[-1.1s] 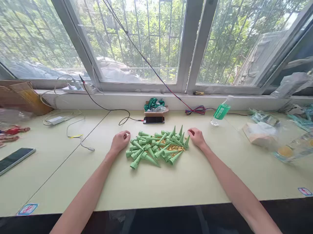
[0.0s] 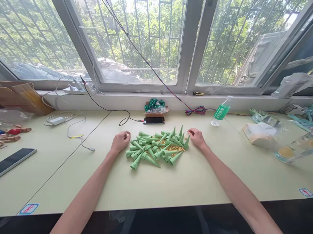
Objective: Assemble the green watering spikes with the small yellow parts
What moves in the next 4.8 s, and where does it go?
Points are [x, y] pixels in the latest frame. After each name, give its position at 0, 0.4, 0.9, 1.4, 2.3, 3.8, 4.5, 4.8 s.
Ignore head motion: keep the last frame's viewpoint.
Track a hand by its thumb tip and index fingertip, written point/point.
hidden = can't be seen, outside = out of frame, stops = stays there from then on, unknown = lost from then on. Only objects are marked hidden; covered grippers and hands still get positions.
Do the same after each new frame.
green watering spike: [180, 133] [180, 133] [180, 133] [180, 133] [180, 133] [181, 133] [182, 132] [192, 126]
right hand: [189, 132]/[187, 133] [189, 132]/[187, 133] [189, 132]/[187, 133] [189, 132]/[187, 133] [187, 132]/[186, 133] [181, 135]/[180, 135] [183, 134]/[182, 135] [190, 127]/[190, 128]

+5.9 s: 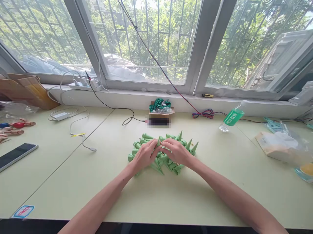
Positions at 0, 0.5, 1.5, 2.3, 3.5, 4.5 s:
right hand: [162, 150]/[161, 150] [168, 144]/[167, 146] [169, 147]/[169, 147] [174, 144]/[171, 148] [166, 140]/[166, 143] [164, 144]/[163, 145]

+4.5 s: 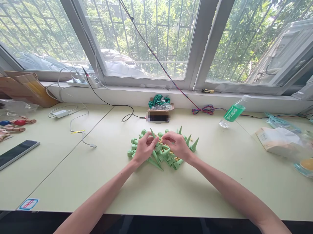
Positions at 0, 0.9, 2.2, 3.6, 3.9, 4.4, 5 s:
green watering spike: [153, 135] [154, 135] [156, 136] [160, 140] [159, 139] [158, 138] [159, 140]
left hand: [159, 139]/[157, 140] [159, 139]/[157, 140] [161, 141]/[160, 137] [164, 146]/[164, 144] [163, 145]/[163, 142] stops

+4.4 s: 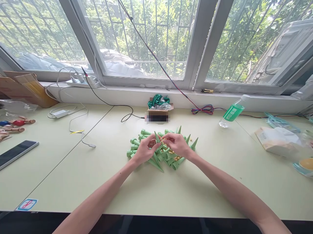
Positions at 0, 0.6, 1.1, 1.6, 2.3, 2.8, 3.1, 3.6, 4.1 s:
green watering spike: [157, 138] [158, 140] [159, 142] [159, 141] [164, 147] [166, 149] [166, 144] [166, 148] [167, 150]
small yellow valve part: [161, 139] [162, 140] [163, 139] [162, 139] [167, 145] [169, 144] [170, 143] [170, 144] [173, 146]
left hand: [162, 143]/[161, 142] [161, 144]/[161, 144] [160, 145]/[162, 143] [156, 143]/[162, 139] [163, 147]/[168, 144] [164, 152]/[171, 148] [162, 146]/[166, 141] [163, 146]/[165, 137] [166, 151]/[170, 141]
right hand: [163, 141]/[162, 141] [164, 140]/[164, 144] [164, 138]/[170, 145] [163, 139]/[165, 146] [170, 149]/[166, 147] [172, 147]/[170, 149] [174, 144]/[171, 145] [174, 147]/[170, 147] [176, 147]/[173, 150]

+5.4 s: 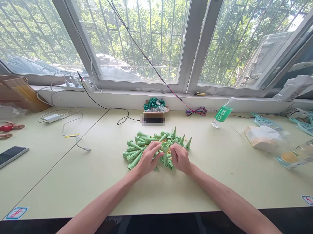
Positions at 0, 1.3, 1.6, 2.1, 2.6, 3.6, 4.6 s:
left hand: [162, 152]/[167, 147] [156, 149]/[165, 155] [155, 146]/[165, 153] [161, 153]/[169, 145] [163, 156]/[171, 144] [163, 150]/[160, 158] [164, 151]/[164, 154]
right hand: [172, 149]/[173, 156] [170, 153]/[166, 151] [170, 153]/[164, 151] [172, 151]/[167, 150] [172, 149]/[172, 155] [171, 150]/[168, 151] [176, 148]/[173, 150]

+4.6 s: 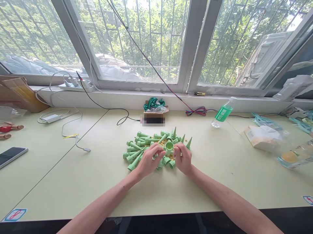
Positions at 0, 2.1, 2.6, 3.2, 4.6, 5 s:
green watering spike: [169, 148] [162, 152] [165, 149] [166, 149] [166, 151] [166, 153]
small yellow valve part: [174, 148] [167, 149] hidden hidden hidden [170, 152]
right hand: [176, 148]/[173, 151] [170, 151]/[167, 150] [171, 149]/[170, 153] [172, 149]/[171, 156] stops

